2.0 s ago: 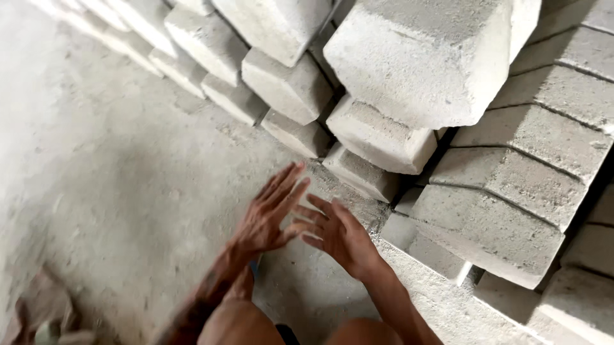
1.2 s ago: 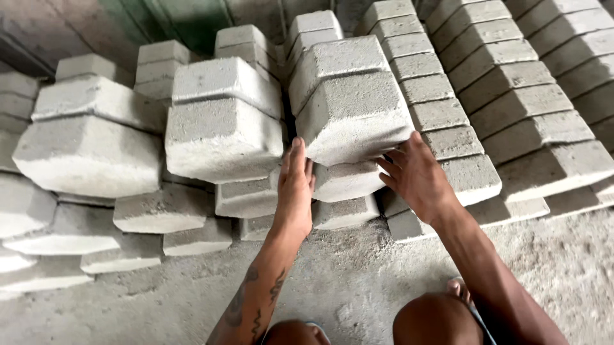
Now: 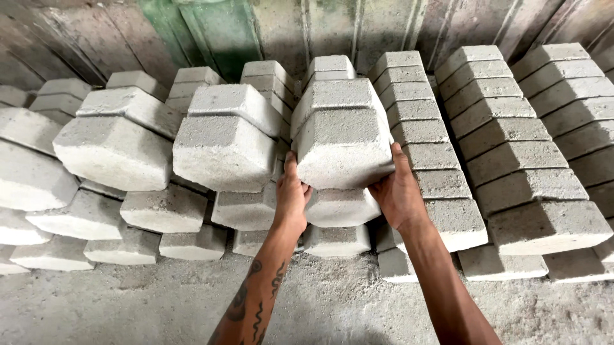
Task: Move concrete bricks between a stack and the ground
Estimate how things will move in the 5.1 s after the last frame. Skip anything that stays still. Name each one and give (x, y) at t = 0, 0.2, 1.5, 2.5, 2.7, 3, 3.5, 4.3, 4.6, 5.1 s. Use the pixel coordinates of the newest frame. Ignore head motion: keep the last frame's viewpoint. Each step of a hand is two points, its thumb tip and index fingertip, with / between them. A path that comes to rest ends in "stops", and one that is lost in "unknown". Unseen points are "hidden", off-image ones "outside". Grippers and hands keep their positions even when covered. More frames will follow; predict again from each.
hexagonal concrete brick: (343, 150) (346, 151) (339, 271) (341, 265) (339, 265) (340, 267) (338, 265) (338, 271) stops
hexagonal concrete brick: (336, 95) (336, 95) (336, 95) (336, 95) (336, 95) (336, 95) (336, 95) (336, 95) (336, 95) (338, 125)
left hand: (291, 150)/(300, 167) (296, 148)/(300, 166) (308, 271)/(316, 269) (308, 260)/(319, 258) (306, 259)/(320, 260) (306, 260)/(321, 263) (304, 267)/(311, 265) (288, 274)/(292, 261) (290, 220)/(296, 196) (284, 126)/(285, 134)
right hand: (402, 131)/(375, 148) (403, 133)/(380, 152) (378, 275)/(367, 269) (377, 265)/(367, 259) (378, 269)/(368, 263) (385, 274)/(377, 269) (381, 271)/(375, 277) (378, 299)/(352, 302) (399, 232)/(374, 236) (410, 123)/(394, 130)

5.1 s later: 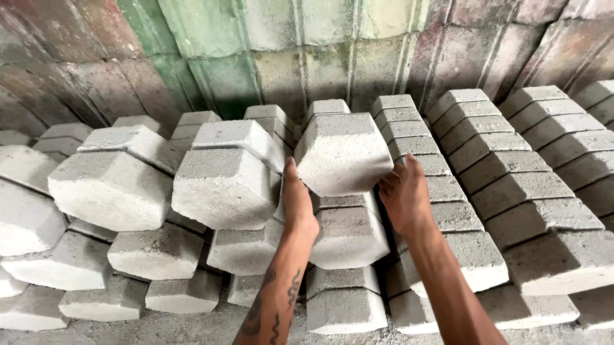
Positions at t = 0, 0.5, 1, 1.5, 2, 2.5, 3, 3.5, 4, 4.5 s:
hexagonal concrete brick: (343, 153) (347, 155) (353, 163) (383, 293) outside (359, 295) (356, 280) (355, 278) (355, 276) (357, 281)
left hand: (290, 154)/(289, 165) (300, 148)/(300, 165) (305, 153)/(299, 175) (311, 298)/(329, 271) outside (310, 307)/(319, 291) (309, 289)/(316, 279) (312, 284)/(317, 272) (306, 288)/(317, 279) (345, 311)/(323, 284)
right hand: (413, 150)/(397, 161) (393, 134)/(383, 166) (404, 152)/(390, 171) (465, 299)/(431, 267) outside (417, 300)/(394, 291) (406, 279)/(388, 283) (409, 272)/(390, 274) (409, 264)/(388, 267) (384, 304)/(384, 282)

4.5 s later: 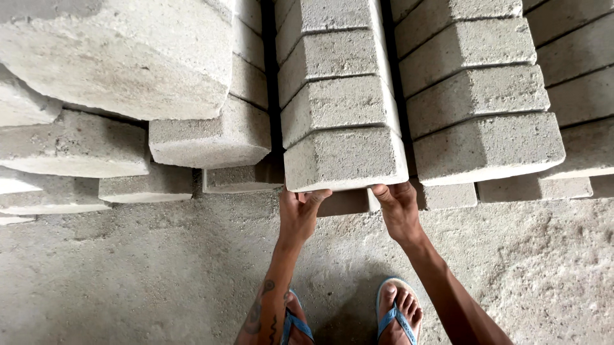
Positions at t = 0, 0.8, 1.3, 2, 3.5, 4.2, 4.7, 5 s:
hexagonal concrete brick: (115, 58) (115, 58) (115, 58) (115, 58) (100, 26) (87, 50) (171, 253) (227, 224)
left hand: (330, 192)/(304, 162) (329, 191)/(298, 161) (238, 229)/(226, 196) (42, 223)/(68, 169) outside/(40, 50) outside/(45, 52) (45, 255)/(111, 202) (166, 225)/(187, 214)
right hand: (376, 184)/(378, 159) (377, 193)/(383, 174) (315, 221)/(297, 222) (201, 154)/(208, 140) (149, 43)/(184, 67) (125, 58)/(170, 45) (259, 253)/(245, 231) (277, 224)/(268, 206)

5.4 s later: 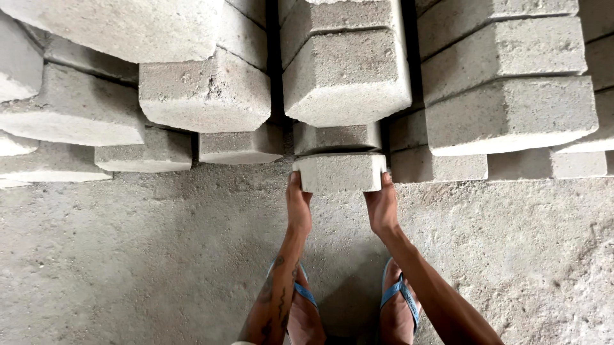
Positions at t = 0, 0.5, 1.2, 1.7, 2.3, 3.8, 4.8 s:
hexagonal concrete brick: (340, 172) (338, 167) (337, 169) (337, 166) (336, 165) (340, 167) (339, 255)
left hand: (295, 176)/(302, 166) (295, 172)/(302, 162) (296, 167)/(305, 157) (294, 164)/(304, 159) (293, 165)/(299, 160) (296, 165)/(301, 159) (386, 234)/(374, 154)
right hand: (388, 176)/(372, 164) (386, 173)/(372, 164) (384, 172)/(377, 169) (384, 168)/(378, 175) (386, 163)/(378, 169) (389, 170)/(380, 165) (429, 148)/(347, 130)

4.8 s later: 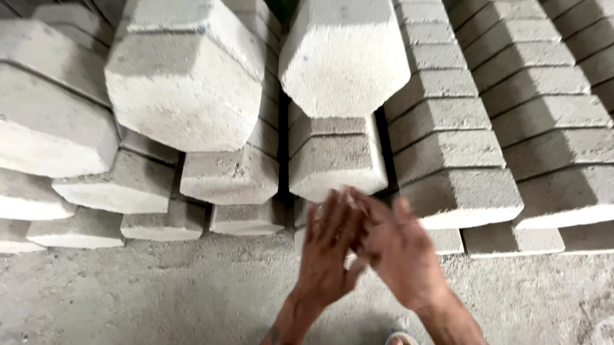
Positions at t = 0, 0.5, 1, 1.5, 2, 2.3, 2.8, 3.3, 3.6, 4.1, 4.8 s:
hexagonal concrete brick: (343, 58) (343, 58) (348, 48) (354, 48) (359, 66) (380, 163) (347, 215) (344, 212) (345, 205) stops
left hand: (377, 266)/(365, 207) (278, 86)/(278, 90) (286, 29)/(278, 66) (295, 35)/(290, 59) (294, 56)/(291, 59) (297, 169)/(290, 128) (297, 228)/(310, 212) (300, 215)/(302, 205) (303, 205)/(303, 198) (298, 206)/(306, 196) (294, 208)/(310, 198)
right hand: (397, 198)/(346, 191) (420, 79)/(407, 90) (420, 18)/(396, 57) (420, 26)/(402, 66) (451, 65)/(406, 75) (487, 162)/(437, 125) (410, 222)/(389, 219) (405, 214)/(386, 218) (406, 205)/(383, 212) (408, 198)/(375, 198) (408, 198)/(379, 190)

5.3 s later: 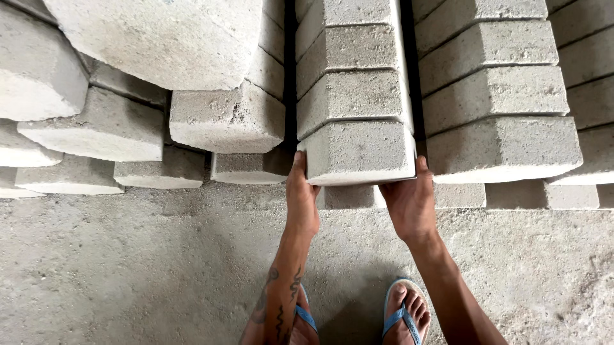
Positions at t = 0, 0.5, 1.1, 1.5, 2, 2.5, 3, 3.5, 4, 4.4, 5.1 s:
hexagonal concrete brick: (155, 42) (155, 42) (155, 42) (155, 42) (155, 42) (155, 42) (138, 2) (158, 2) outside (151, 29) (248, 209)
left hand: (298, 153)/(316, 143) (298, 157)/(313, 147) (297, 161)/(309, 147) (277, 202)/(283, 170) (119, 210)/(155, 153) outside/(58, 55) outside/(89, 27) (22, 0)/(99, 18) outside/(104, 26) outside/(83, 48) (198, 216)/(214, 204)
right hand: (432, 152)/(390, 147) (430, 140)/(386, 141) (430, 170)/(402, 157) (366, 237)/(346, 216) (292, 138)/(261, 112) outside/(213, 16) outside/(221, 13) outside/(211, 1) outside (114, 3)/(186, 12) (279, 210)/(270, 197)

